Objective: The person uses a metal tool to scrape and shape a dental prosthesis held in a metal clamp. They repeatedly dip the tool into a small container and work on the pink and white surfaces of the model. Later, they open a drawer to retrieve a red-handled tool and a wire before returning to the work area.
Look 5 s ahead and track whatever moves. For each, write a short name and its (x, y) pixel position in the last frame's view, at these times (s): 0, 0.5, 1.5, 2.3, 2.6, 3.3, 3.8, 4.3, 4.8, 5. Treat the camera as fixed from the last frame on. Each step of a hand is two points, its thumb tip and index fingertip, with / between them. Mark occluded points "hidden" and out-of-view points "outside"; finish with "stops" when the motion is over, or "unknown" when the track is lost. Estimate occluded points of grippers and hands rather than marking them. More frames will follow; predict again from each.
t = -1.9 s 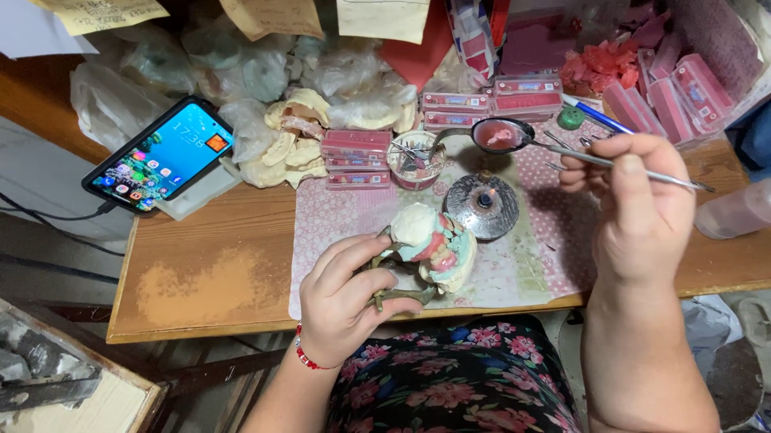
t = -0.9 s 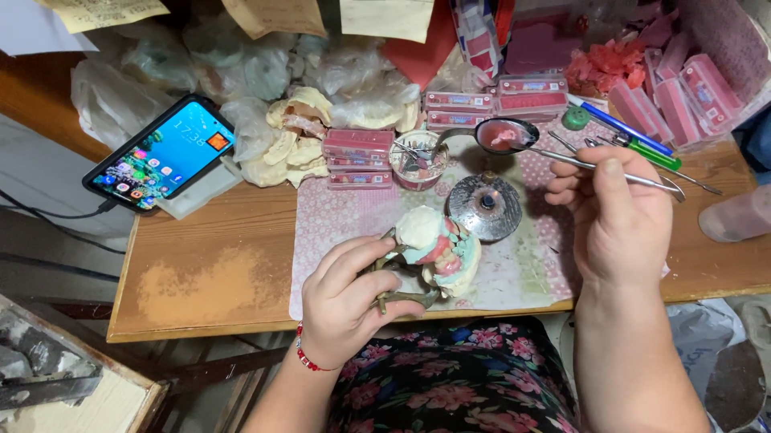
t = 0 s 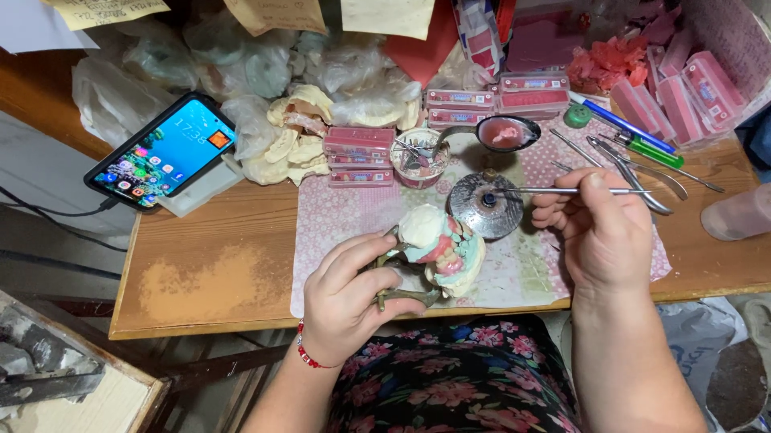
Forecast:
slim metal wax spatula: (570, 191) (550, 243) (536, 244) (536, 260) (541, 257) (538, 265) (549, 287) (556, 261) (555, 268) (580, 252)
right hand: (589, 175)/(562, 181) (570, 232)/(548, 239) (557, 230)/(534, 238) (558, 254)/(523, 259) (569, 249)/(534, 254) (555, 261)/(532, 262) (547, 288)/(524, 281) (573, 256)/(552, 255) (568, 265)/(548, 258) (589, 248)/(569, 244)

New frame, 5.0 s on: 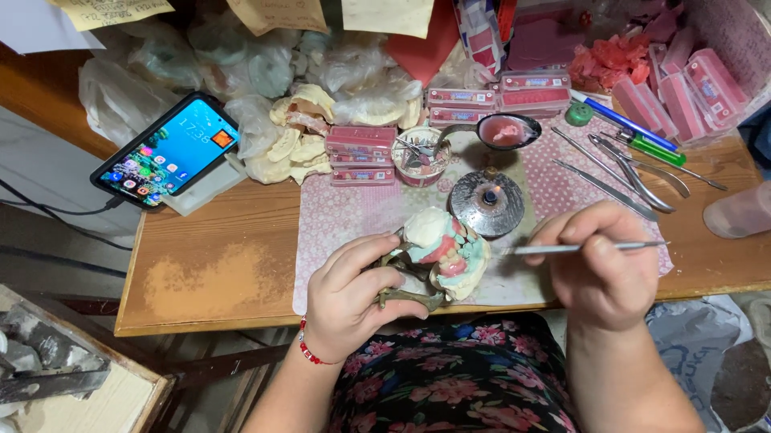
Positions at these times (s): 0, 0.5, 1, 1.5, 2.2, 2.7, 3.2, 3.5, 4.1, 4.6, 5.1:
metal articulator clamp with denture casts: (436, 257) (433, 253) (436, 256) (447, 262) (436, 259) (419, 261) (383, 280) (390, 280) (375, 245) (378, 246) (382, 247)
slim metal wax spatula: (581, 248) (605, 173) (537, 242) (533, 246) (530, 234) (590, 248) (563, 221) (557, 209) (586, 155) (589, 155) (576, 193)
left hand: (426, 317)/(397, 283) (425, 311)/(397, 278) (425, 316)/(398, 282) (430, 322)/(406, 286) (402, 249)/(413, 213) (407, 266)/(432, 210) (392, 307)/(385, 230) (405, 295)/(397, 232) (392, 258)/(368, 210) (398, 259)/(374, 210) (399, 257)/(373, 209)
right hand: (589, 244)/(570, 240) (603, 162)/(588, 157) (494, 293)/(523, 255) (468, 321)/(519, 258) (441, 313)/(506, 270) (459, 332)/(551, 287) (548, 246)/(535, 225) (569, 207)/(541, 193) (604, 146)/(581, 145) (613, 153)/(588, 146) (590, 187)/(567, 186)

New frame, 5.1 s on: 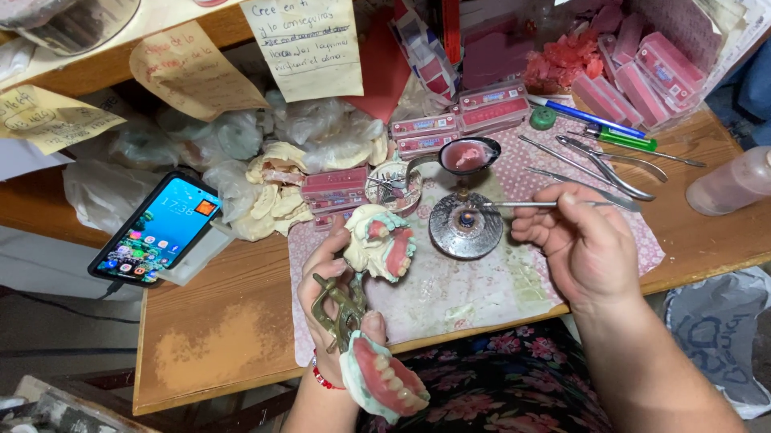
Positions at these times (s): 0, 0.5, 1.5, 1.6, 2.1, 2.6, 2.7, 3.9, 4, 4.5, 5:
slim metal wax spatula: (549, 204) (514, 244) (558, 172) (552, 171) (549, 179) (488, 272) (483, 277) (550, 170) (549, 171) (540, 207) (488, 263)
right hand: (561, 197)/(539, 199) (531, 240)/(509, 236) (575, 163)/(550, 162) (569, 163)/(546, 161) (571, 174)/(546, 169) (500, 279)/(476, 275) (496, 285)/(473, 278) (567, 162)/(544, 161) (563, 164)/(542, 161) (561, 200)/(535, 199) (501, 271)/(479, 264)

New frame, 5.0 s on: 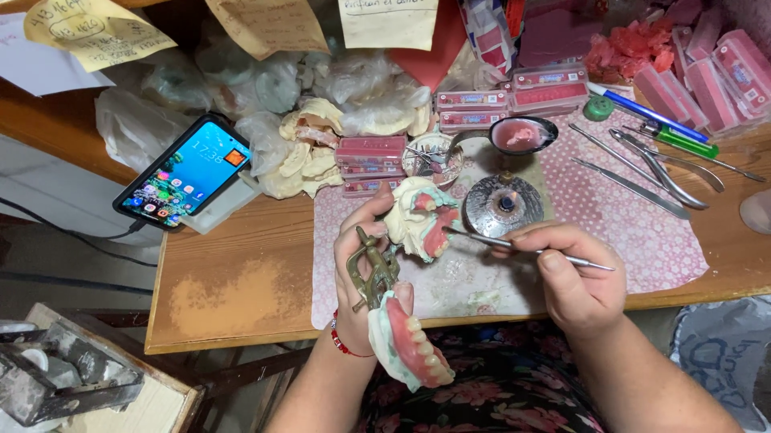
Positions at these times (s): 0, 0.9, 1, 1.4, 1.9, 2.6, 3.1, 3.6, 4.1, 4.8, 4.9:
slim metal wax spatula: (530, 249) (586, 203) (587, 204) (585, 204) (618, 154) (571, 216) (541, 235) (545, 253) (620, 155) (561, 228) (550, 231)
left hand: (415, 285)/(383, 230) (401, 285)/(380, 232) (399, 284)/(379, 232) (403, 287)/(380, 232) (405, 292)/(386, 232) (403, 292)/(388, 229) (400, 289)/(387, 225) stops
right hand: (545, 259)/(519, 249) (614, 190)/(584, 196) (617, 191)/(587, 196) (620, 193)/(588, 199) (637, 139)/(613, 144) (591, 201)/(562, 209) (555, 228)/(538, 227) (552, 252)/(533, 248) (642, 141)/(609, 144) (572, 218)/(546, 222) (561, 225)/(538, 227)

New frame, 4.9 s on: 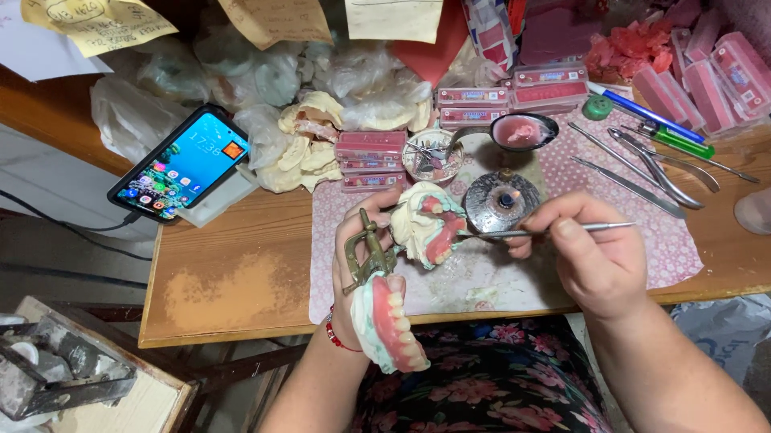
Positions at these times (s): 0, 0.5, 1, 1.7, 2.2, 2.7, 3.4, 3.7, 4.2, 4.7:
metal articulator clamp with denture casts: (385, 256) (384, 256) (383, 256) (381, 261) (378, 260) (380, 264) (379, 265) (381, 265) (381, 267) (382, 273)
slim metal wax spatula: (547, 230) (542, 244) (551, 251) (615, 158) (606, 163) (584, 211) (521, 259) (518, 273) (514, 283) (578, 217)
right hand: (558, 224)/(535, 226) (543, 243)/(527, 240) (548, 251)/(530, 246) (630, 148)/(602, 147) (633, 156)/(601, 154) (605, 204)/(579, 201) (536, 267)/(512, 256) (518, 288)/(500, 272) (524, 297)/(499, 277) (590, 210)/(570, 207)

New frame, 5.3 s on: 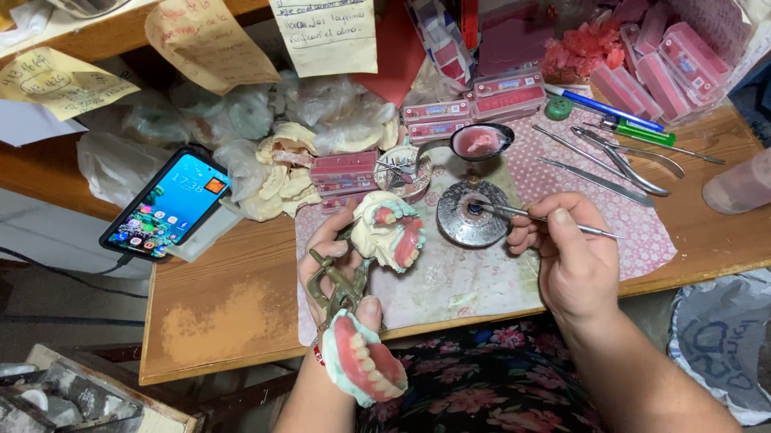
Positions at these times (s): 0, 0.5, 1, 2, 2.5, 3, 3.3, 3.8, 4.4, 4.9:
slim metal wax spatula: (546, 220) (547, 221) (548, 221) (481, 293) (563, 160) (558, 161) (555, 160) (500, 250) (482, 271) (470, 280)
right hand: (558, 211)/(537, 211) (556, 213)/(536, 214) (558, 213)/(537, 214) (481, 304)/(461, 288) (570, 148)/(556, 150) (564, 148)/(546, 149) (571, 149)/(547, 151) (508, 249)/(488, 248) (477, 278)/(464, 267) (464, 288)/(451, 278)

